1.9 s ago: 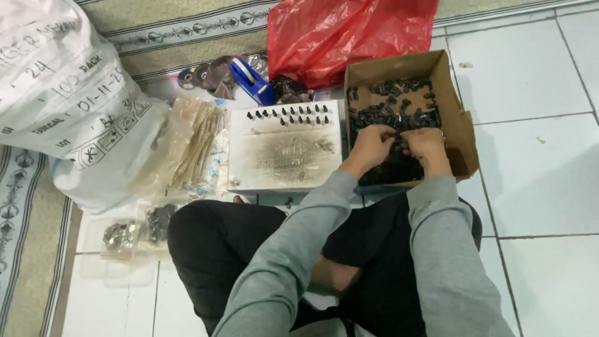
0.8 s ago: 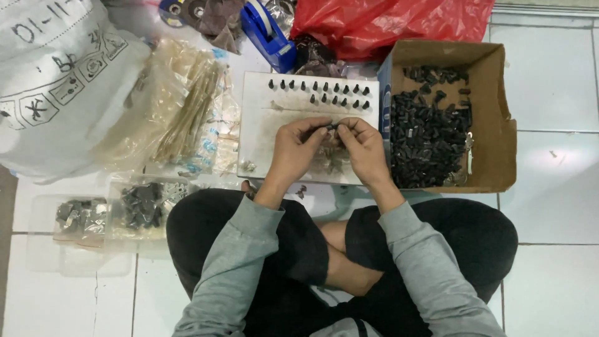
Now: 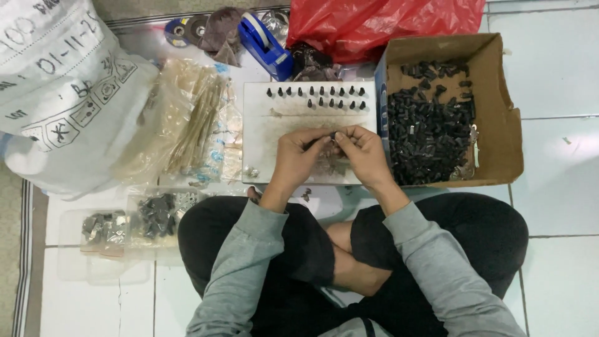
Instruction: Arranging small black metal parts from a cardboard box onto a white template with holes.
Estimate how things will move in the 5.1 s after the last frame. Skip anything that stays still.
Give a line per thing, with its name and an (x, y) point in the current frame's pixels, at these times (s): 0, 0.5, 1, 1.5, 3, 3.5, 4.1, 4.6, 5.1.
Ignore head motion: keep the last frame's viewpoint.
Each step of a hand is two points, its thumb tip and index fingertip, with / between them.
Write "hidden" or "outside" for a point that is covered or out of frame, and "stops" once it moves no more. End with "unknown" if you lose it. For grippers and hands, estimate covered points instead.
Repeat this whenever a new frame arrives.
small black metal part: (331, 137) (333, 136) (328, 135) (302, 104) (315, 97) stops
left hand: (327, 139)/(331, 131) (328, 137)/(331, 129) (327, 139)/(329, 131) (301, 110)/(302, 103) (345, 151)/(339, 138) (441, 147)/(437, 136) (438, 139)/(438, 137) (437, 147)/(433, 140) (432, 160)/(427, 159)
right hand: (339, 136)/(335, 137) (341, 135)/(336, 139) (337, 136)/(334, 138) (322, 147)/(321, 140) (351, 169)/(344, 164) (459, 142)/(458, 143) (446, 136)/(438, 141) (449, 141)/(445, 155) (443, 148)/(437, 154)

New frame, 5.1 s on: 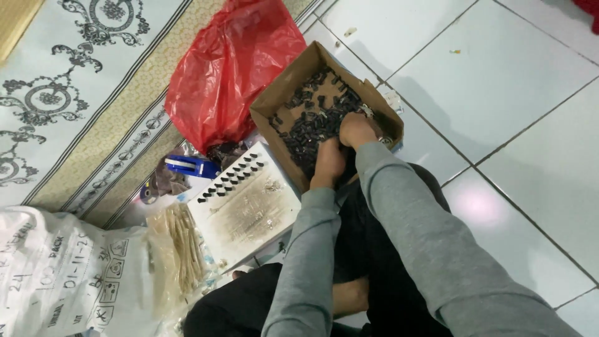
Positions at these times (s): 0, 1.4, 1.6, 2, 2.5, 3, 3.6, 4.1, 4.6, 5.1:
small black metal part: hidden (229, 179) (235, 174) (239, 173) (242, 177) (243, 176) (240, 178) (205, 177) stops
left hand: (342, 148)/(341, 148) (220, 186)/(221, 179) (225, 182)/(225, 174) (223, 183)/(225, 175) (227, 185)/(228, 176) (225, 184)/(226, 176) (224, 188)/(221, 178) (199, 181)/(198, 176) (203, 181)/(200, 174) (206, 182)/(199, 175)
right hand: (351, 129)/(353, 135) (237, 171)/(236, 165) (240, 170)/(238, 164) (240, 172)/(237, 166) (242, 176)/(238, 168) (243, 175)/(246, 178) (241, 176)/(244, 177) (228, 192)/(222, 175) (229, 199)/(214, 176) (231, 201)/(218, 178)

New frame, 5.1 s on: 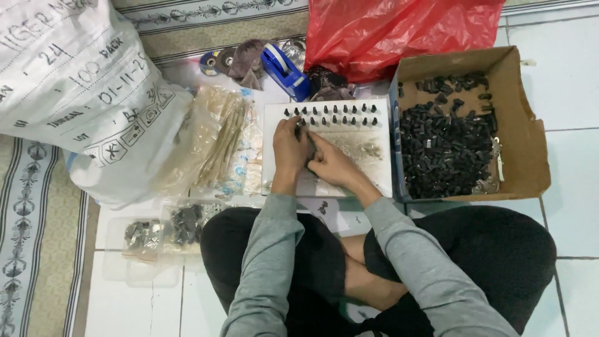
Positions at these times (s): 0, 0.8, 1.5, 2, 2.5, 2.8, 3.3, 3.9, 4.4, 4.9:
small black metal part: hidden hidden hidden hidden (453, 157) (393, 156) (344, 156) (347, 153) (339, 148) (351, 149)
left hand: (302, 130)/(300, 118) (379, 193)/(381, 187) (422, 151)/(422, 147) (438, 155)/(440, 152) (448, 159)/(451, 152) (391, 163)/(395, 156) (340, 161)/(344, 156) (343, 154)/(346, 152) (334, 150)/(340, 148) (346, 152)/(349, 147)
right hand: (314, 165)/(311, 134) (382, 199)/(385, 184) (455, 162)/(458, 155) (456, 150)/(458, 145) (451, 151)/(450, 150) (397, 158)/(397, 151) (351, 157)/(348, 151) (354, 156)/(353, 151) (362, 151)/(360, 149) (365, 146)/(362, 147)

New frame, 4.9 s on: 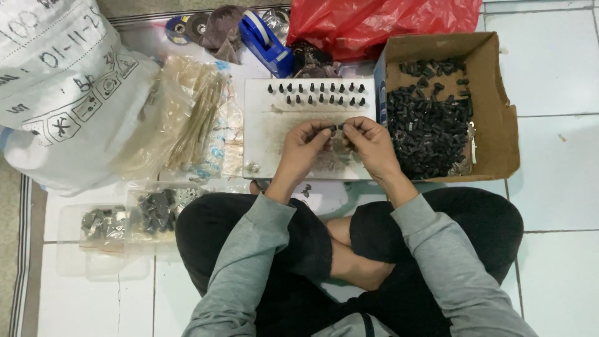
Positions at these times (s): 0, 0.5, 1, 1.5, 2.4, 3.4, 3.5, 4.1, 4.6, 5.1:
small black metal part: (332, 128) (337, 130) (338, 138) (339, 137) (341, 142) (297, 117) (281, 112) (275, 104) stops
left hand: (327, 132)/(330, 127) (333, 137)/(335, 128) (334, 143)/(340, 134) (335, 142)/(337, 131) (338, 144)/(342, 136) (298, 121)/(302, 110) (283, 116)/(285, 106) (274, 108)/(274, 97) stops
right hand: (346, 126)/(343, 127) (346, 130)/(343, 132) (346, 139)/(348, 145) (345, 137)/(346, 141) (346, 143)/(345, 146) (339, 140)/(338, 141) (319, 142)/(320, 140) (288, 150)/(287, 125) (288, 151)/(285, 128) (288, 152)/(285, 131)

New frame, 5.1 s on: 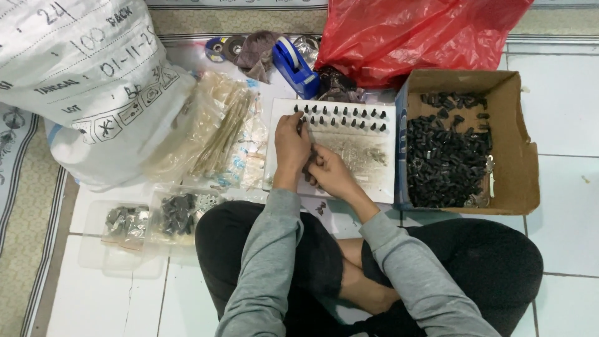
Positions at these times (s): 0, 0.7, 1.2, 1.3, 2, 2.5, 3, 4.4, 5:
left hand: (303, 125)/(302, 114) (332, 152)/(333, 147) (436, 168)/(443, 165) (441, 170)/(444, 165) (439, 153)/(441, 149) (436, 147)/(431, 146) (435, 164)/(431, 169) (336, 144)/(339, 140) (344, 148)/(346, 144)
right hand: (310, 167)/(308, 146) (328, 179)/(323, 164) (442, 178)/(434, 168) (455, 167)/(449, 160) (438, 156)/(433, 160) (435, 149)/(433, 145) (426, 161)/(428, 161) (356, 143)/(358, 135) (354, 150)/(357, 141)

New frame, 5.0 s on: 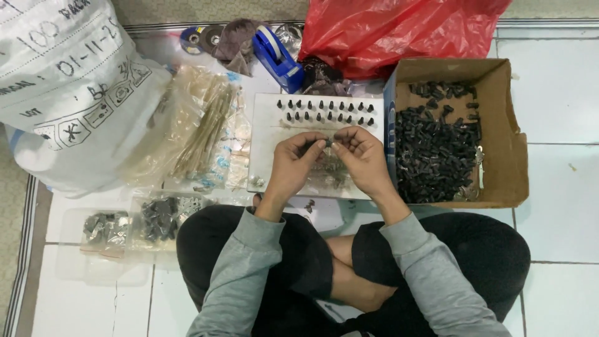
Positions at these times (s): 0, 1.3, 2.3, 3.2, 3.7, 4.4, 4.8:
small black metal part: (328, 143) (332, 145) (274, 119) (272, 116) (284, 118) stops
left hand: (322, 143)/(324, 139) (327, 147)/(331, 141) (278, 122)/(275, 115) (283, 122)/(274, 117) (333, 165)/(333, 158) (445, 175)/(447, 173) (442, 174)/(442, 176)
right hand: (333, 145)/(336, 135) (334, 148)/(332, 154) (312, 169)/(310, 165) (311, 173)/(309, 167) (337, 183)/(333, 177) (449, 169)/(451, 169) (451, 165)/(449, 168)

